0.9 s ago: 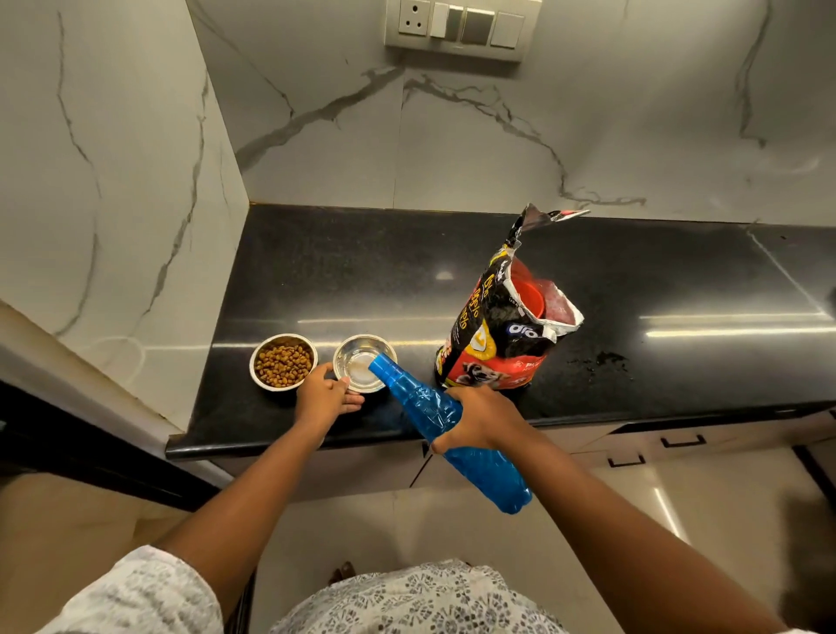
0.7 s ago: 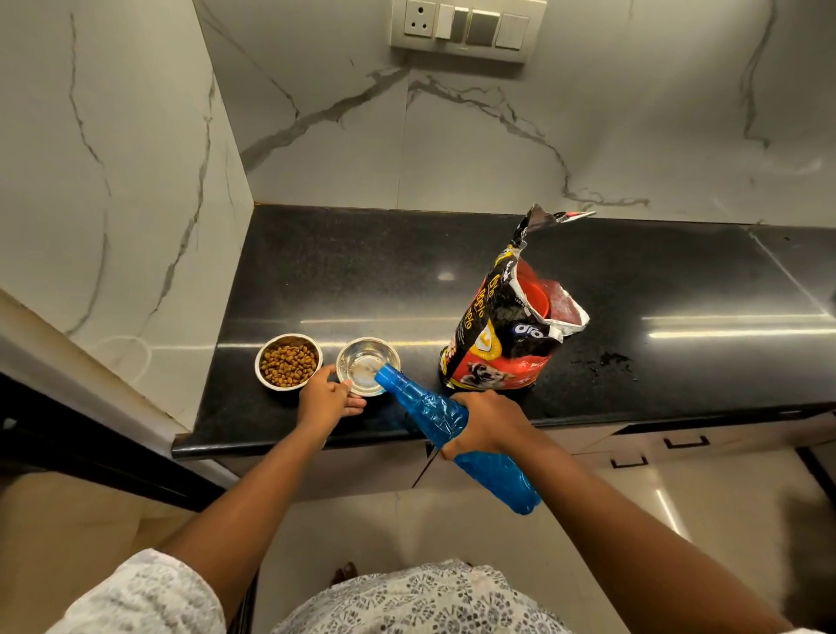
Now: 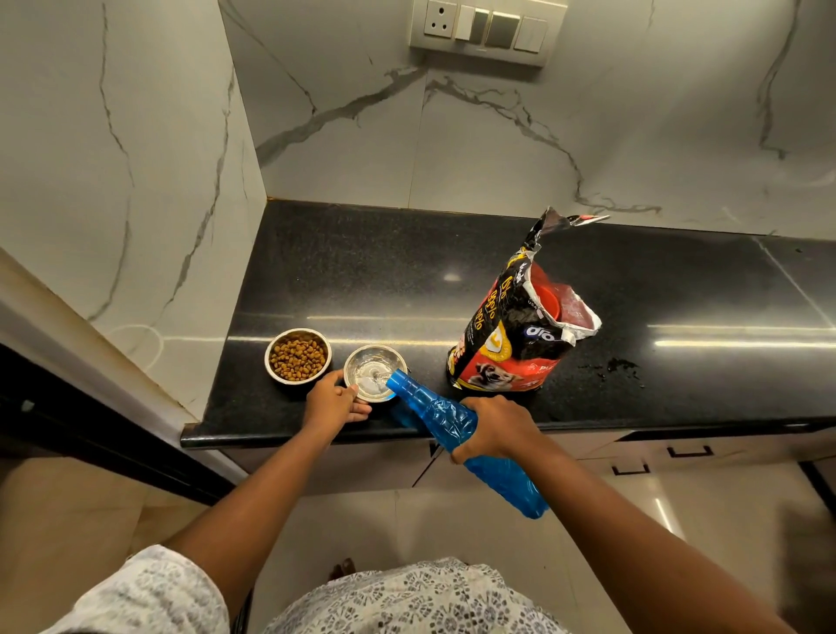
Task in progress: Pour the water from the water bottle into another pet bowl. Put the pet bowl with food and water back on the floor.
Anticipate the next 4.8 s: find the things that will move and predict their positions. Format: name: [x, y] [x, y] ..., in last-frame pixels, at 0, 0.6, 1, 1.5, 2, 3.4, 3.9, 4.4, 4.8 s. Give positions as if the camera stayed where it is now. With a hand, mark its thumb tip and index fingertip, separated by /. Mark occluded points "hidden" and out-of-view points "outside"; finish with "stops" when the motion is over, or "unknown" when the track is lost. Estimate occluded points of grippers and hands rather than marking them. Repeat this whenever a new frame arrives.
blue plastic water bottle: [469, 444] [471, 444] [472, 443] [467, 436] [524, 420] [631, 348] stops
left hand: [352, 388]/[348, 374] [353, 387]/[349, 374] [354, 388]/[348, 375] [346, 387]/[345, 387] [421, 396]/[427, 396] [543, 410]/[540, 409] [366, 426]/[369, 423] [289, 385]/[271, 381] [287, 377]/[268, 370]
right hand: [450, 457]/[459, 413] [452, 458]/[460, 413] [453, 457]/[461, 410] [445, 454]/[456, 399] [501, 449]/[531, 396] [600, 421]/[614, 405] [442, 426]/[444, 418] [397, 382]/[403, 373] [399, 388]/[400, 367]

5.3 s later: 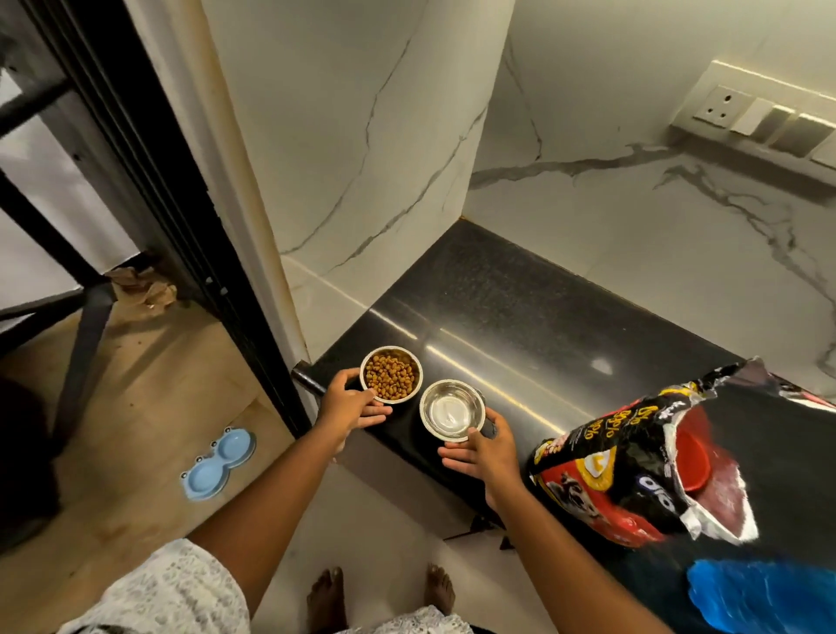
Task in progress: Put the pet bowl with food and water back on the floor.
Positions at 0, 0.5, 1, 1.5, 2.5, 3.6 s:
steel pet water bowl: [452, 410] [367, 417] [200, 441] [154, 411] [231, 421] [230, 444]
steel pet bowl of kibble: [391, 375] [267, 440] [59, 509] [31, 480] [175, 464] [197, 472]
left hand: [372, 393]/[365, 376] [244, 474]/[230, 458] [43, 548]/[26, 536] [16, 514]/outside [172, 479]/[164, 478] [189, 487]/[183, 485]
right hand: [474, 432]/[476, 411] [388, 432]/[384, 411] [217, 447]/[223, 423] [164, 409]/[173, 393] [240, 419]/[234, 411] [236, 438]/[237, 429]

